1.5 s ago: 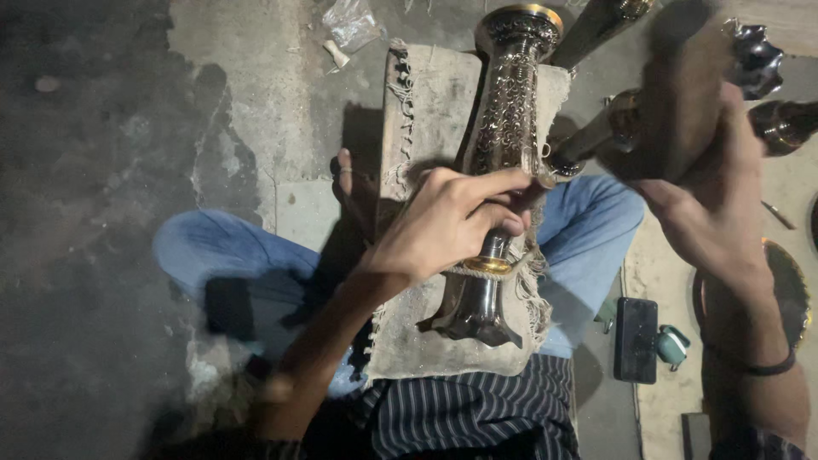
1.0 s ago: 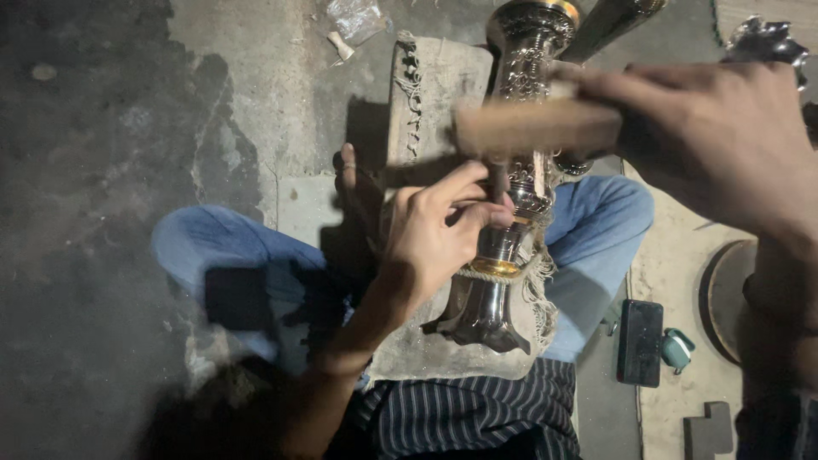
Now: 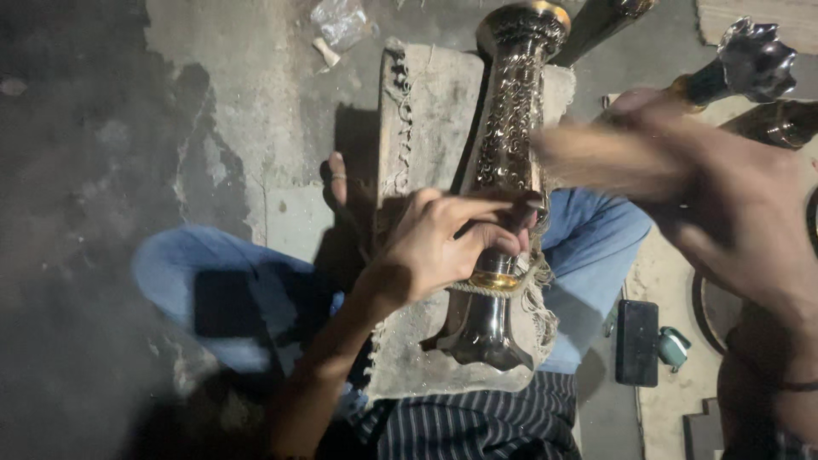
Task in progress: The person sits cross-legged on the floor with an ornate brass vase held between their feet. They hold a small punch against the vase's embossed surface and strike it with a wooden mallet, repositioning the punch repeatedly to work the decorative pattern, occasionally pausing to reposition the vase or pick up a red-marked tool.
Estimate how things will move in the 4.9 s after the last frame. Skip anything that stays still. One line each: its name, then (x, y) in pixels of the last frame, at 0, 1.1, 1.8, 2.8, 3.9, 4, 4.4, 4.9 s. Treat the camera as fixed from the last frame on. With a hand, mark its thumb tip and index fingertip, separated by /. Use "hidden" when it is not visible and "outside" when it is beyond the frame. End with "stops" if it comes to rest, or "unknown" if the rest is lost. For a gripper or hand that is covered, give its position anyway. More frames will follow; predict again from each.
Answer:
wooden mallet stick: (620, 164) (521, 144) (513, 104) (501, 149) (516, 151) (531, 141) (626, 181) (678, 325)
small metal punch with red tip: (521, 215) (480, 201) (461, 192) (466, 202) (452, 204) (442, 207) (397, 225) (400, 268)
left hand: (504, 232)/(530, 211) (480, 213)/(493, 211) (465, 208)/(470, 199) (468, 216)/(476, 210) (463, 215)/(463, 226) (446, 210)/(449, 214) (422, 237)/(408, 226) (425, 275)/(398, 263)
right hand: (640, 203)/(652, 124) (577, 156)/(534, 99) (558, 141)/(530, 93) (562, 162)/(506, 111) (570, 156)/(514, 96) (596, 175)/(540, 95) (601, 215)/(631, 173) (658, 304)/(682, 297)

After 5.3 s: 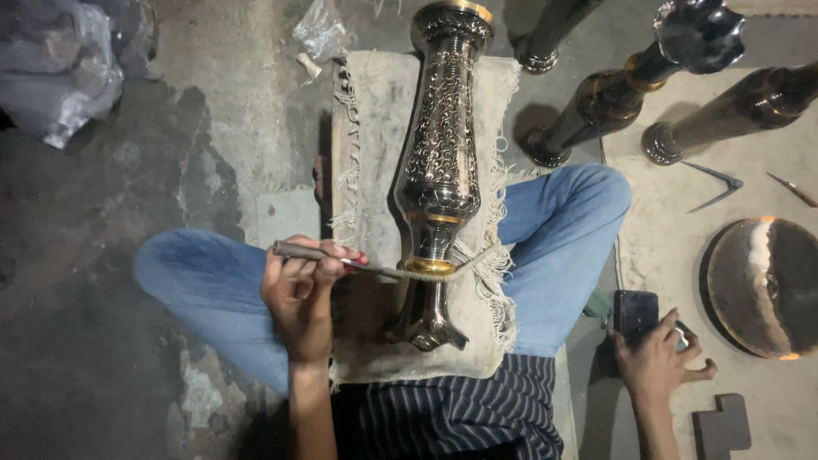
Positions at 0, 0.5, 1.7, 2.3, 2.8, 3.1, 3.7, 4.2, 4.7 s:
wooden mallet stick: hidden hidden (667, 221) (718, 178) (639, 201) (636, 194) (607, 209) (618, 165) (596, 193)
small metal punch with red tip: (314, 254) (306, 256) (534, 211) (554, 211) (555, 209) (551, 200) (558, 201) (541, 189) (520, 197)
left hand: (337, 259)/(318, 248) (326, 260)/(312, 249) (519, 225)/(541, 195) (498, 220)/(558, 199) (501, 221)/(571, 191) (500, 203)/(566, 179) (527, 202)/(547, 186) (507, 200)/(536, 175) (486, 212)/(519, 183)
right hand: (604, 321)/(684, 295) (602, 331)/(698, 294) (602, 255)/(612, 220) (635, 225)/(669, 172) (607, 233)/(641, 177) (589, 226)/(606, 199) (574, 227)/(610, 174) (610, 209)/(629, 133) (625, 230)/(619, 158)

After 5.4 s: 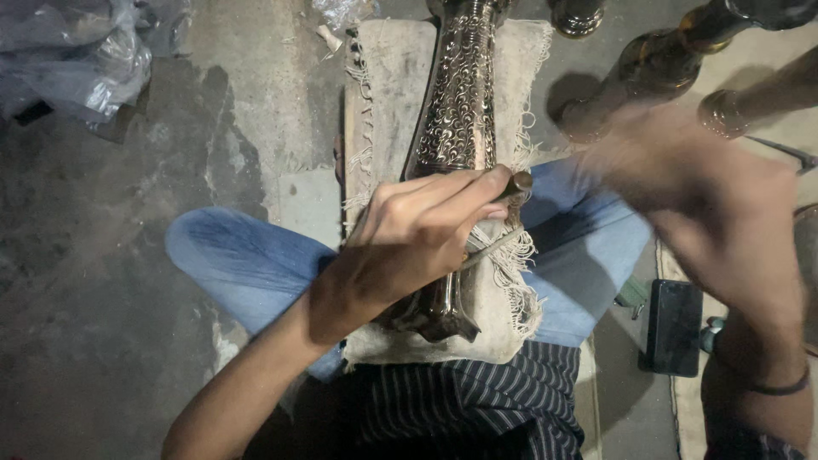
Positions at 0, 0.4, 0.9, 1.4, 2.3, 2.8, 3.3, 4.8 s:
wooden mallet stick: (633, 166) (627, 164) (739, 145) (592, 137) (612, 135) (598, 55) (561, 79) (437, 115)
small metal punch with red tip: (509, 190) (516, 185) (518, 177) (499, 181) (430, 186) (431, 183) (456, 175) (412, 175)
left hand: (498, 204)/(503, 172) (484, 192)/(513, 177) (463, 184)/(522, 151) (457, 183)/(500, 161) (432, 198)/(433, 169) (427, 195)/(427, 170) (437, 195)/(438, 179) (412, 196)/(406, 178)
right hand: (624, 209)/(645, 106) (636, 222)/(633, 142) (656, 188)/(717, 117) (598, 169)/(609, 93) (570, 194)/(613, 144) (566, 145)/(568, 70) (574, 146)/(548, 60) (485, 115)/(448, 51)

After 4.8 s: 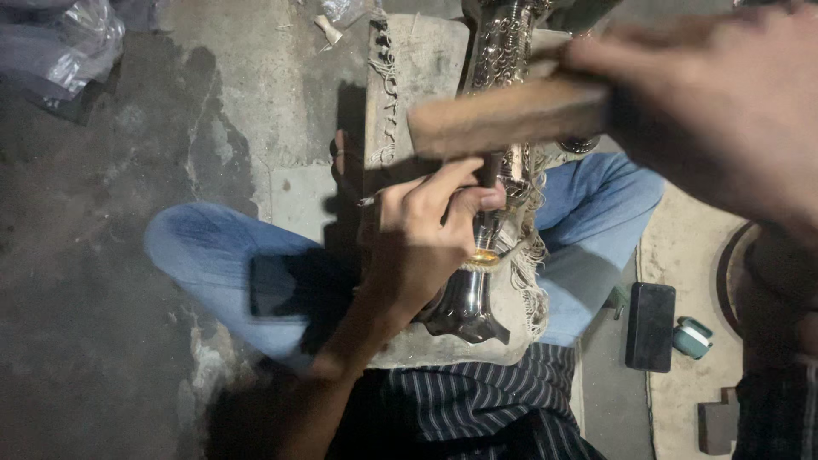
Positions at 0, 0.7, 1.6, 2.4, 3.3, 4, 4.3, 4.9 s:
wooden mallet stick: (530, 112) (612, 40) (682, 63) (465, 111) (463, 26) (479, 36) (445, 102) (426, 110)
small metal punch with red tip: (489, 172) (467, 173) (492, 169) (447, 167) (410, 161) (423, 158) (424, 163) (417, 164)
left hand: (489, 194)/(481, 175) (468, 189)/(466, 167) (469, 185)/(471, 170) (448, 177)/(441, 162) (425, 174)/(423, 171) (430, 173)/(437, 173) (428, 173)/(436, 153) (430, 176)/(431, 173)
right hand: (580, 116)/(559, 48) (580, 125)/(547, 46) (593, 95)/(642, 17) (537, 98)/(482, 30) (516, 90)/(473, 29) (519, 98)/(474, 19) (527, 97)/(469, 27) (493, 71)/(433, 28)

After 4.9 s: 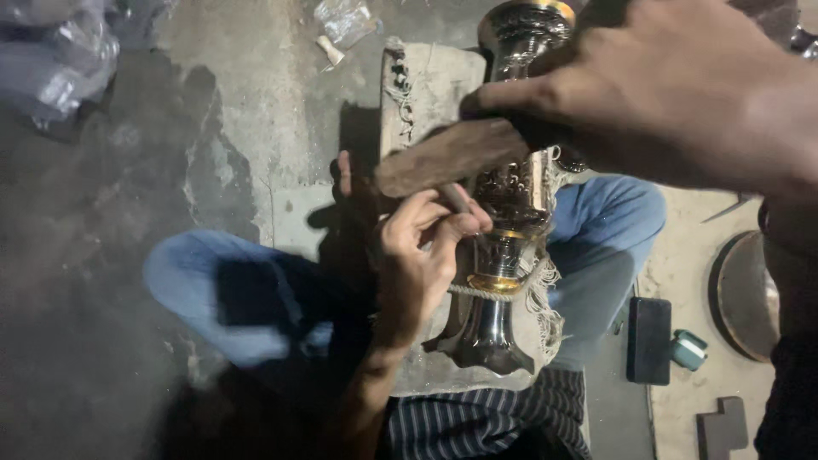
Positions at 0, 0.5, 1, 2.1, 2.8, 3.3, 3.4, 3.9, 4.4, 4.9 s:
wooden mallet stick: (473, 151) (521, 263) outside (725, 111) (652, 100) (751, 78) (776, 76) (634, 107) (534, 54) (510, 126)
small metal punch with red tip: (459, 202) (417, 223) (438, 251) (499, 218) (536, 205) (538, 206) (537, 205) (507, 201) (485, 205) (474, 208)
left hand: (472, 214)/(473, 211) (458, 255)/(436, 224) (473, 265)/(451, 233) (515, 235)/(509, 224) (523, 226)/(537, 207) (529, 221)/(549, 206) (521, 218)/(543, 200) (515, 226)/(520, 213) (505, 225)/(500, 212) (497, 225)/(494, 215)
right hand: (545, 115)/(483, 72) (597, 269)/(578, 229) (551, 427)/(547, 387) (687, 163)/(709, 116) (663, 161)/(655, 80) (702, 149)/(750, 69) (690, 159)/(699, 95) (674, 145)/(695, 4) (627, 124)/(621, 25) (594, 148)/(542, 77)

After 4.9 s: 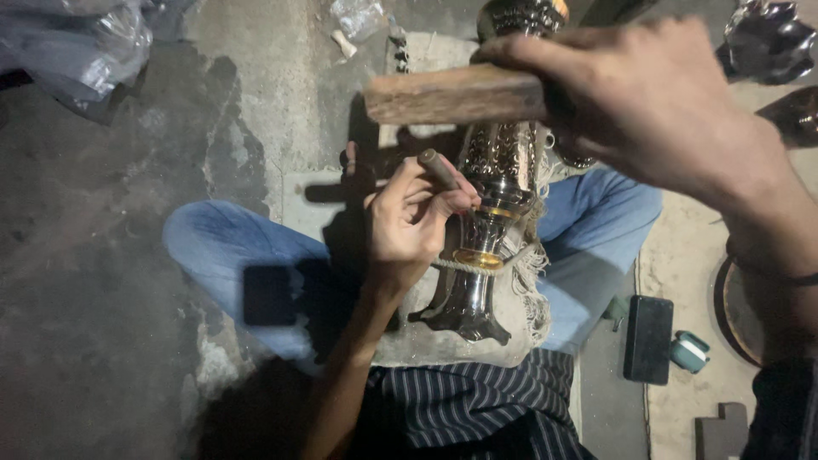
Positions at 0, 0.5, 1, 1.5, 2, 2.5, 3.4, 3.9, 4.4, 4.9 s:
wooden mallet stick: (476, 97) (471, 91) (493, 94) (507, 52) (478, 118) (482, 117) (509, 350) (600, 283) (672, 165) (691, 147)
small metal punch with red tip: (442, 172) (445, 173) (468, 166) (466, 167) (454, 168) (453, 170) (405, 142) (552, 140) (598, 147) (594, 156)
left hand: (463, 189)/(459, 179) (461, 189)/(458, 184) (472, 186)/(481, 174) (468, 184)/(479, 174) (470, 187)/(466, 180) (467, 186)/(469, 176) (433, 157)/(414, 124) (543, 172)/(571, 117) (553, 159)/(612, 124) (551, 172)/(615, 131)
right hand: (553, 120)/(501, 51) (549, 106)/(502, 44) (555, 131)/(524, 54) (556, 127)/(525, 43) (550, 116)/(509, 71) (570, 108)/(520, 52) (558, 359)/(545, 312) (571, 309)/(576, 287) (615, 207)/(637, 186) (676, 199)/(702, 134)

